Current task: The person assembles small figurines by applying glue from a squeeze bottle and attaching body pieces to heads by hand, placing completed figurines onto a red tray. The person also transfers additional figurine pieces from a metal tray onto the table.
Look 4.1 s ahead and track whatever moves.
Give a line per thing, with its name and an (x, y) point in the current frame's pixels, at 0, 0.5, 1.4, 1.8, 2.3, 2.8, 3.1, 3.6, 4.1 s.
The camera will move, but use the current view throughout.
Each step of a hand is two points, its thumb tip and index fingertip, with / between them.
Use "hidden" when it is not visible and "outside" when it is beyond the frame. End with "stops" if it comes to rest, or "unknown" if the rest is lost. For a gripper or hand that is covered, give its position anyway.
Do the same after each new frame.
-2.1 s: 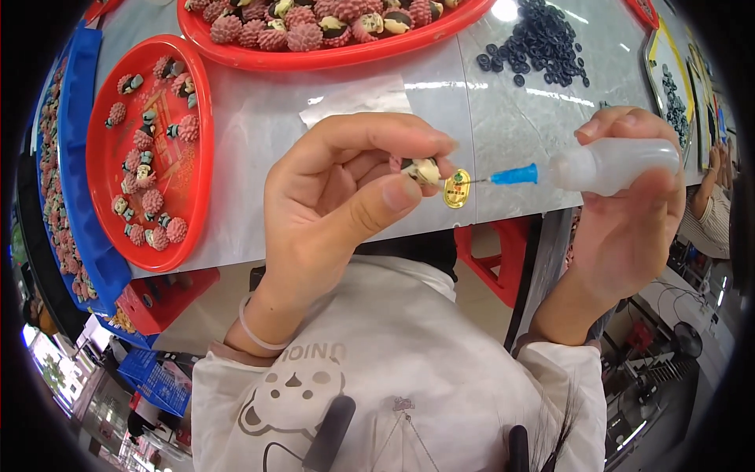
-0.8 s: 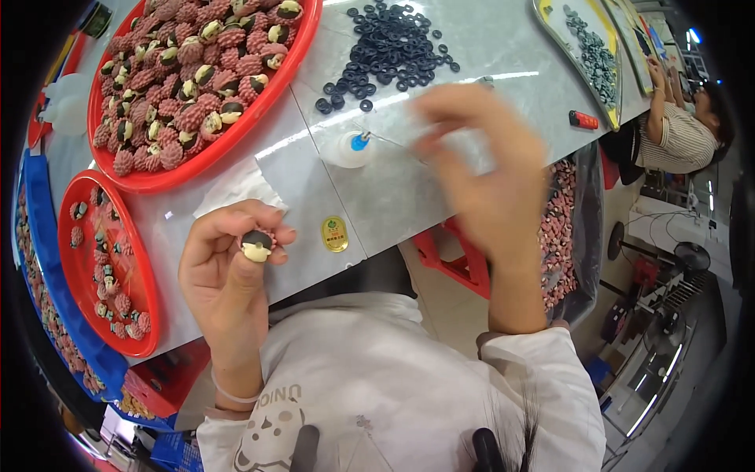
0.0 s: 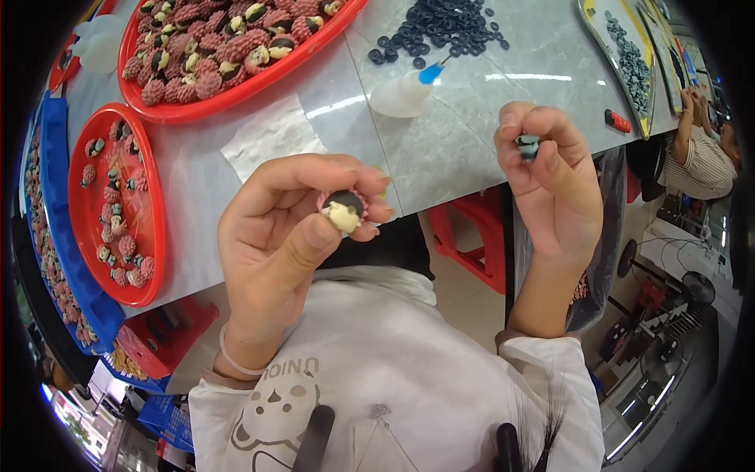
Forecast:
pink-haired figurine head: (343, 211) (363, 223) (358, 221) (356, 223) (357, 228) (401, 202) hidden hidden hidden
small teal figurine body: (527, 146) (413, 213) (369, 222) (369, 228) (370, 240) (374, 230) hidden hidden hidden
left hand: (322, 227)/(341, 168) (347, 238)/(354, 172) (346, 246)/(354, 186) (345, 241)/(358, 187) (345, 234)/(356, 185) (357, 234)/(370, 202) (339, 232)/(351, 198) (96, 224)/(90, 199) (238, 233)/(242, 211)
right hand: (552, 154)/(528, 117) (447, 233)/(451, 169) (386, 241)/(398, 199) (388, 229)/(395, 207) (382, 283)/(384, 204) (369, 254)/(401, 158) (359, 281)/(382, 178) (645, 77)/(654, 77) (624, 54)/(627, 46)

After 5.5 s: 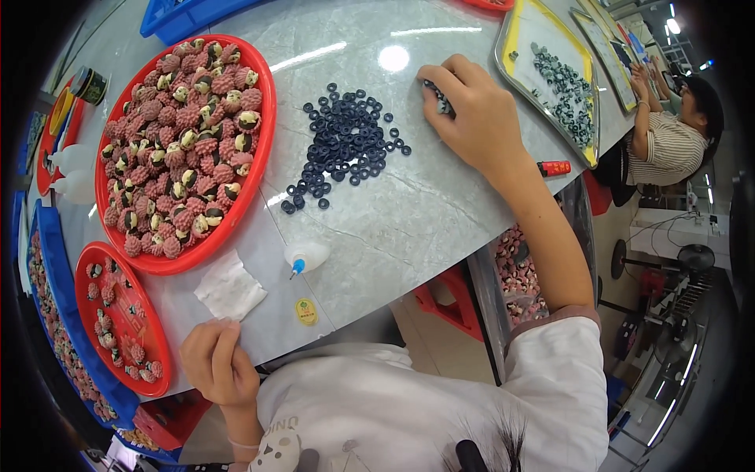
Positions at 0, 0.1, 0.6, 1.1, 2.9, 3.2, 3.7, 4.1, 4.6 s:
handful of teal figurine bodies: hidden hidden hidden hidden (567, 109) (562, 115) (573, 124) (573, 116) (564, 106)
right hand: (434, 90)/(429, 76) (433, 94)/(428, 77) (442, 120)/(438, 85) (571, 63)/(569, 59) (563, 104)/(561, 94) (560, 120)/(561, 102) (564, 116)/(563, 112) (564, 109)/(564, 106) (560, 74)/(549, 77)

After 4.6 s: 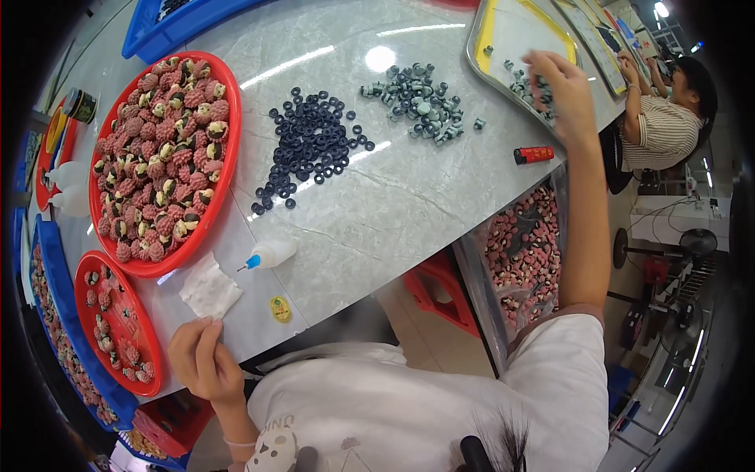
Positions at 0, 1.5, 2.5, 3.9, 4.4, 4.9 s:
right hand: (536, 56)/(525, 61) (530, 108)/(530, 94) (464, 46)/(454, 56) (554, 66)/(552, 61) (611, 95)/(611, 93) (643, 88)/(638, 86)

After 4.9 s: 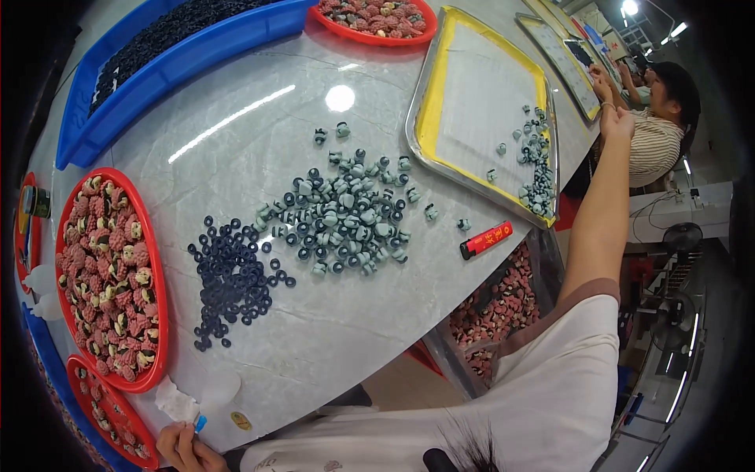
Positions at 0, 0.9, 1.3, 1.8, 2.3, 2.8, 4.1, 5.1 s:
handful of teal figurine bodies: hidden (525, 178) (519, 188) (523, 183) (526, 170) (533, 139) (531, 147) (357, 159)
right hand: (613, 106)/(607, 104) (526, 176)/(527, 156) (519, 185)/(520, 175) (515, 177)/(517, 172) (517, 154)/(519, 156) (529, 112)/(523, 128) (514, 122)/(519, 141) (351, 162)/(354, 147)

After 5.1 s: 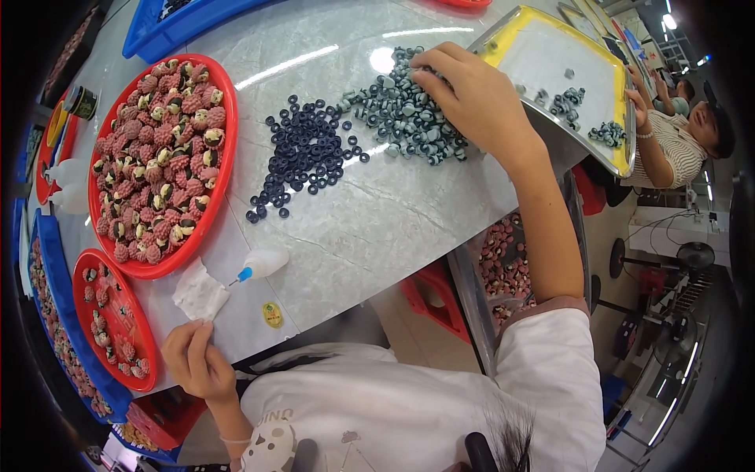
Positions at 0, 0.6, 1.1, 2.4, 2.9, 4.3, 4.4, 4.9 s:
metal tray with yellow-edged liner: (557, 83) (580, 102) (597, 82) (563, 40) stops
left hand: (203, 343)/(204, 325) (200, 344)/(202, 326) (203, 343)/(204, 325) (208, 351)/(213, 342) (205, 353)/(204, 341) (213, 351)/(212, 339) stops
right hand: (425, 75)/(427, 67) (660, 145)/(660, 137) (703, 118)/(684, 95) outside (511, 17)/(502, 9) (418, 4)/outside (409, 13)/outside outside

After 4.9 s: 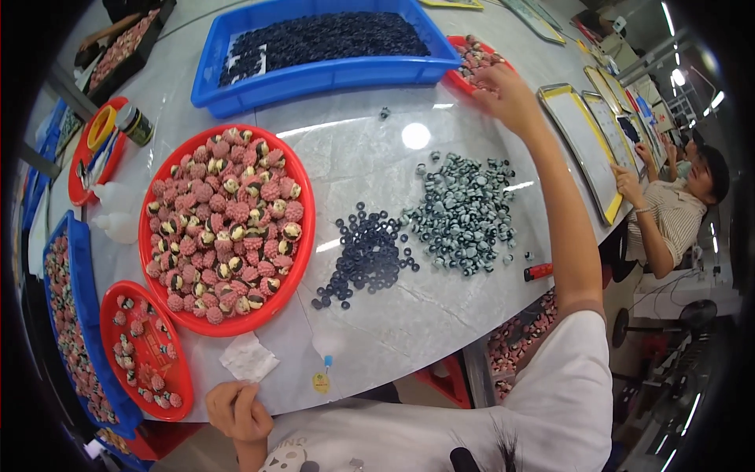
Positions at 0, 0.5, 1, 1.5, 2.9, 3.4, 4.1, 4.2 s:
small red tray of figurines: (479, 65) (502, 68) (514, 72) (514, 72) hidden hidden hidden hidden
left hand: (249, 397)/(252, 387) (242, 393)/(246, 385) (239, 390)/(242, 380) (234, 389)/(238, 380) (235, 387)/(240, 376) (229, 384)/(236, 373) (220, 378)/(227, 366) (219, 377)/(226, 366)
right hand: (484, 91)/(482, 80) (490, 81)/(494, 76) (426, 75)/(418, 62) (393, 136)/(376, 122) (522, 239)/(522, 229) (583, 249)/(585, 234) (519, 357)/(522, 355) (517, 357)/(521, 354)

